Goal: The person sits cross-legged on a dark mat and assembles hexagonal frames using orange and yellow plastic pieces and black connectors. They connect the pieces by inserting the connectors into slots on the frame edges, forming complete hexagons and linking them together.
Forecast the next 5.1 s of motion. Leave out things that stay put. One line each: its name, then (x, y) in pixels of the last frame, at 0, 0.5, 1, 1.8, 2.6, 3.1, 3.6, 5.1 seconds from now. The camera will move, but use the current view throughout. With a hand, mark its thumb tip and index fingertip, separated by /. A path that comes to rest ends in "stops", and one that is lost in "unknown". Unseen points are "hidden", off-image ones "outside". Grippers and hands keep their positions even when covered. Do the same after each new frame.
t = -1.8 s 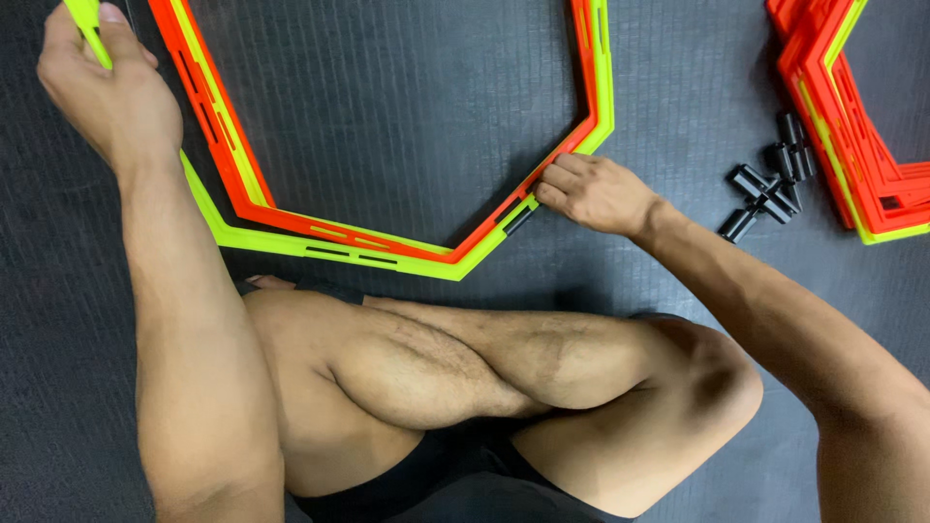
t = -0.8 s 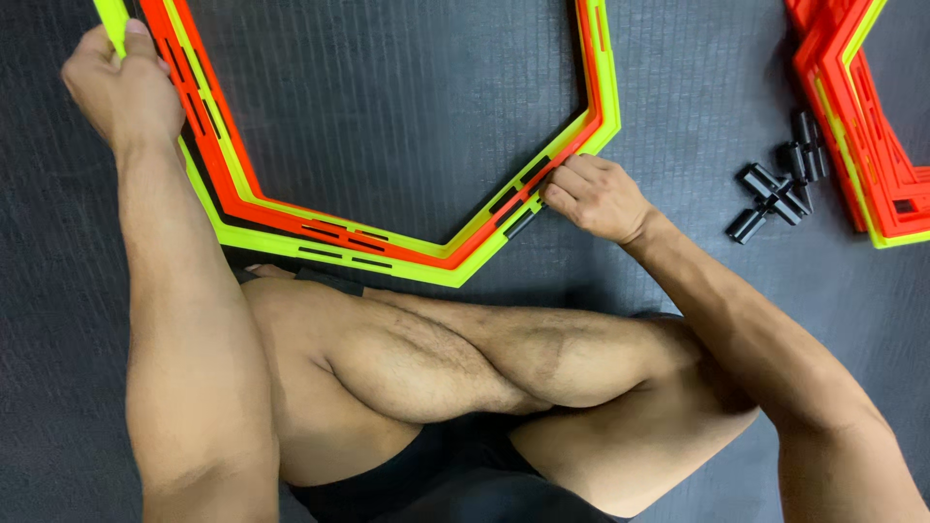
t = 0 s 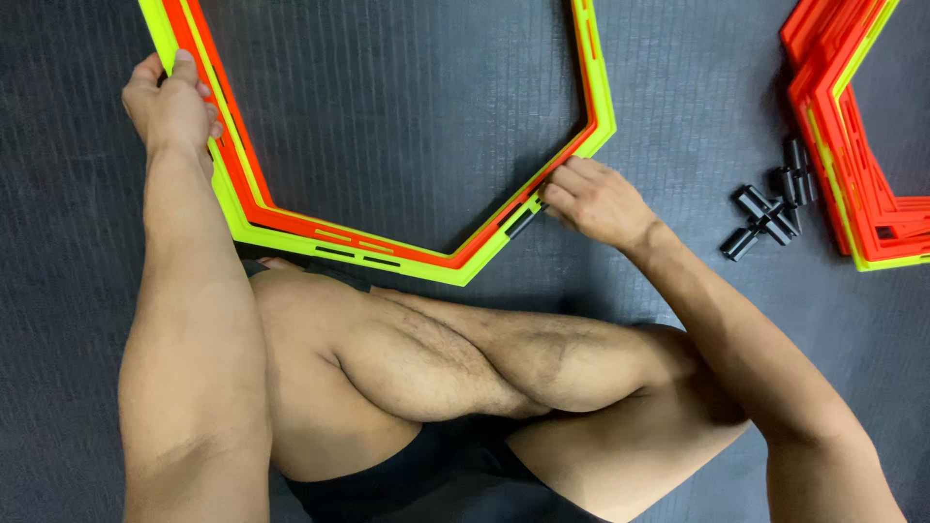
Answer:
yellow hexagon frame: (381, 87) (383, 95) (386, 98) (372, 70) (385, 94) (389, 91) (385, 86) (472, 64)
left hand: (184, 51)/(187, 49) (187, 55)/(186, 60) (191, 60)/(166, 66) (183, 58)/(198, 70) (202, 63)/(201, 63) (203, 62)/(176, 64) (196, 56)/(168, 55) (480, 254)/(475, 237)
right hand: (544, 196)/(556, 196) (534, 199)/(547, 197) (545, 195)/(560, 206) (513, 225)/(517, 220) (512, 222)/(522, 233) (506, 224)/(523, 227) (504, 225)/(518, 228) (508, 227)/(505, 223)

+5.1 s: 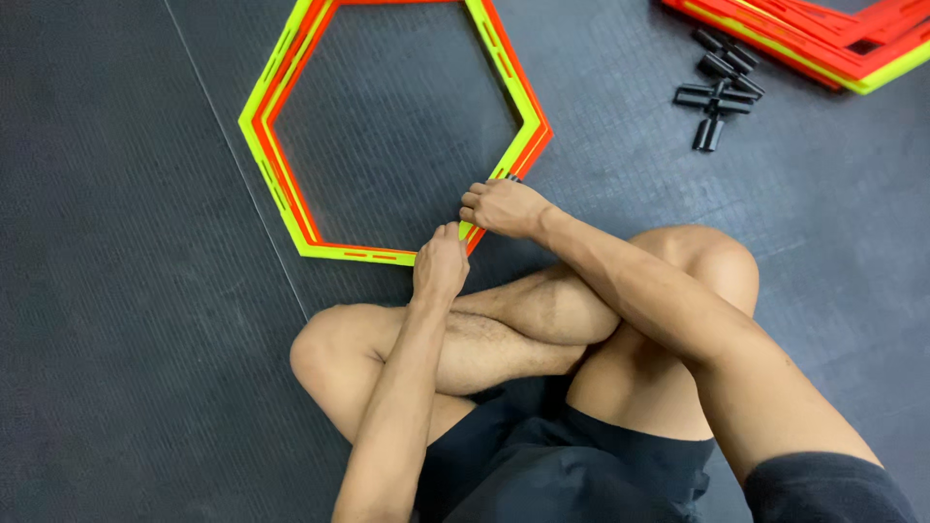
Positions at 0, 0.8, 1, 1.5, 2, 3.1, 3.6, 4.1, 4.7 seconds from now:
yellow hexagon frame: (389, 122) (376, 122) (400, 157) (422, 202) outside outside outside outside outside
left hand: (462, 244)/(456, 235) (416, 241)/(400, 217) (435, 261)/(422, 235) (457, 296)/(447, 271) (454, 301)/(419, 280) (484, 274)/(474, 261) (489, 271)/(479, 257) (500, 266)/(489, 254) (498, 262)/(486, 248)
right hand: (478, 217)/(474, 215) (483, 211)/(487, 160) (464, 229)/(458, 187) (466, 261)/(451, 250) (530, 212)/(522, 194) outside (801, 28)/(796, 36) outside outside

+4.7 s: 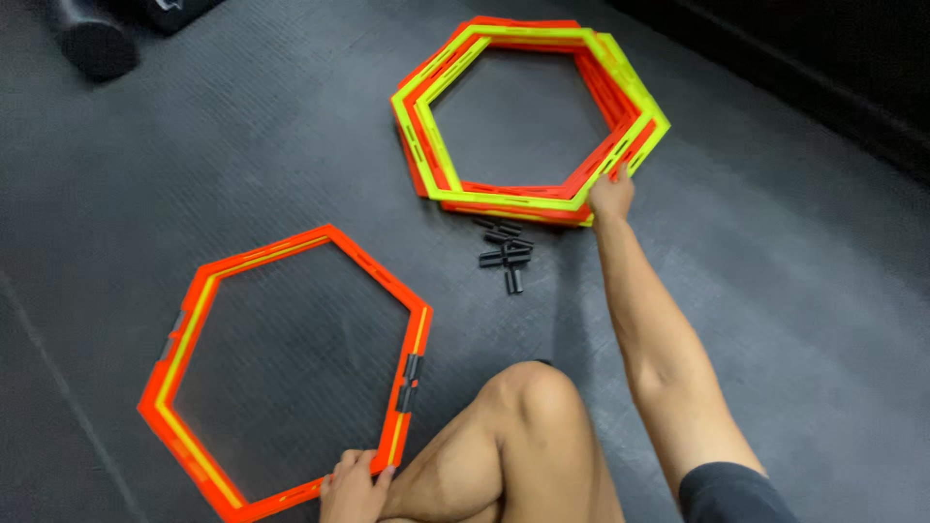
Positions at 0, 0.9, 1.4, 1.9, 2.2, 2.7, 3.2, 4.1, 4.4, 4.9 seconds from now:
yellow hexagon frame: (529, 113) (563, 161) stops
orange hexagon frame: (286, 372) (285, 380) (280, 385) (284, 384) (279, 388) (280, 392) (278, 396) (271, 396) (269, 396) (262, 409)
black connector clip: (407, 382) (407, 382) (408, 400) (410, 395) (409, 395) (410, 408) (404, 409) (409, 417) (405, 420) (403, 450)
left hand: (395, 468)/(381, 456) (396, 504)/(378, 491) outside/(361, 514) outside/(361, 511) outside/(356, 508) outside/(364, 510) (371, 522)/(355, 502) (386, 506)/(368, 497) (385, 504)/(369, 495) (382, 503)/(370, 483)
right hand: (605, 180)/(626, 164) (421, 327)/(426, 304) (385, 422)/(405, 415) (395, 408)/(401, 415) (403, 400)/(407, 399) (380, 420)/(403, 401) (373, 435)/(399, 421) (380, 455)/(398, 445) (380, 465)/(384, 449) (402, 488)/(377, 458)

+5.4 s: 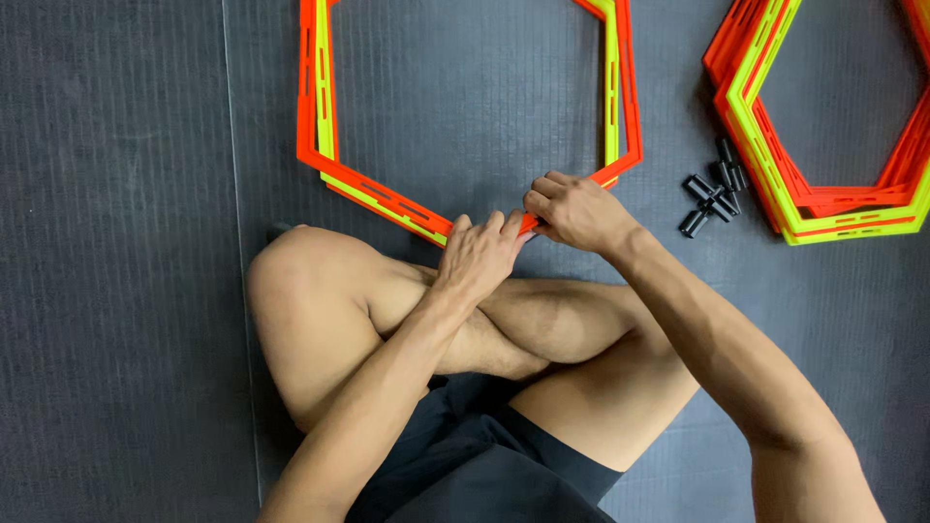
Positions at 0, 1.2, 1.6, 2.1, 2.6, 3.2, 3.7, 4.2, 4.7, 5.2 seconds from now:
orange hexagon frame: (468, 80) (545, 95) (546, 95) (533, 91) (538, 99) (539, 101) (547, 100) (549, 43) outside outside
black connector clip: hidden hidden hidden (620, 249) (606, 243) (634, 253) (676, 274) (738, 233) (778, 200) (743, 192)
left hand: (526, 238)/(519, 213) (524, 240)/(529, 211) (515, 238)/(509, 211) (520, 239)/(534, 203) (520, 237)/(547, 203) (509, 235)/(532, 204) (509, 233)/(533, 203) (525, 159)/(547, 125) (484, 36)/(477, 14) (437, 36)/(425, 22)
right hand: (533, 226)/(539, 211) (520, 218)/(524, 214) (514, 226)/(522, 217) (552, 220)/(561, 199) (543, 214)/(549, 198) (544, 209)/(552, 202) (561, 209)/(568, 209) (598, 158)/(612, 171) (670, 191)/(687, 183) (692, 187)/(736, 179)

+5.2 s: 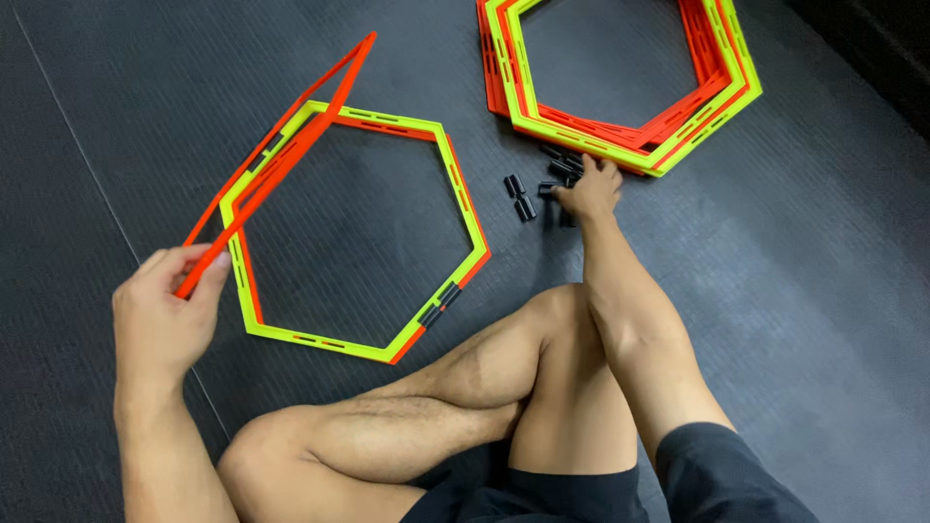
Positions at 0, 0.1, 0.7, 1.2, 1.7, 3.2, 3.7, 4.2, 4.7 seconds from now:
orange hexagon frame: (276, 167) (278, 167) (271, 163) (269, 162) (264, 156) (89, 177) outside outside (45, 359)
yellow hexagon frame: (353, 230) (353, 230) (353, 230) (353, 230) (353, 230) (347, 246) (299, 264) (334, 212) (344, 165)
orange hexagon frame: (360, 235) (360, 235) (360, 235) (360, 235) (360, 235) (360, 255) (311, 269) (347, 216) (352, 167)
bunch of black connector clips: (562, 177) (562, 177) (539, 188) (544, 188) (541, 197) (534, 210) stops
left hand: (225, 256)/(218, 252) (223, 261)/(217, 259) (215, 259)/(208, 256) (212, 263)/(207, 258) (205, 260)/(201, 251) outside outside outside outside
right hand: (552, 190)/(583, 161) (537, 199)/(567, 170) (532, 175)/(548, 175) (540, 198)/(547, 171) (565, 176)/(562, 166) (427, 341)/(442, 290) (422, 358)/(388, 319) (462, 211)/(451, 204) (403, 295)/(393, 260)

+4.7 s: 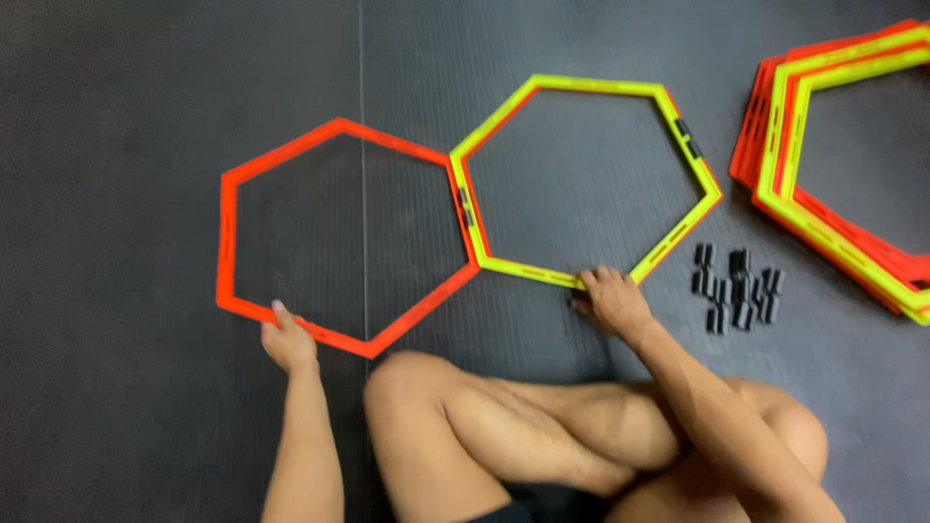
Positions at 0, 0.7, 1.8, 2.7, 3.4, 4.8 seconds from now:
orange hexagon frame: (349, 237) (406, 240) (391, 224) (371, 260) (374, 248) (383, 229)
yellow hexagon frame: (584, 183) (605, 209) (566, 184) (558, 207) (566, 211) (519, 223)
orange hexagon frame: (590, 187) (602, 211) (515, 233) stops
left hand: (280, 299)/(294, 317) (407, 257)/(388, 252) (467, 248)/(460, 248) (451, 247)/(452, 290) (455, 226)/(461, 241) (455, 241)/(461, 252)
right hand: (577, 312)/(584, 278) (605, 332)/(604, 306) (576, 305)/(591, 307) (567, 326)/(582, 326) (558, 338)/(575, 340) (464, 230)/(466, 233)

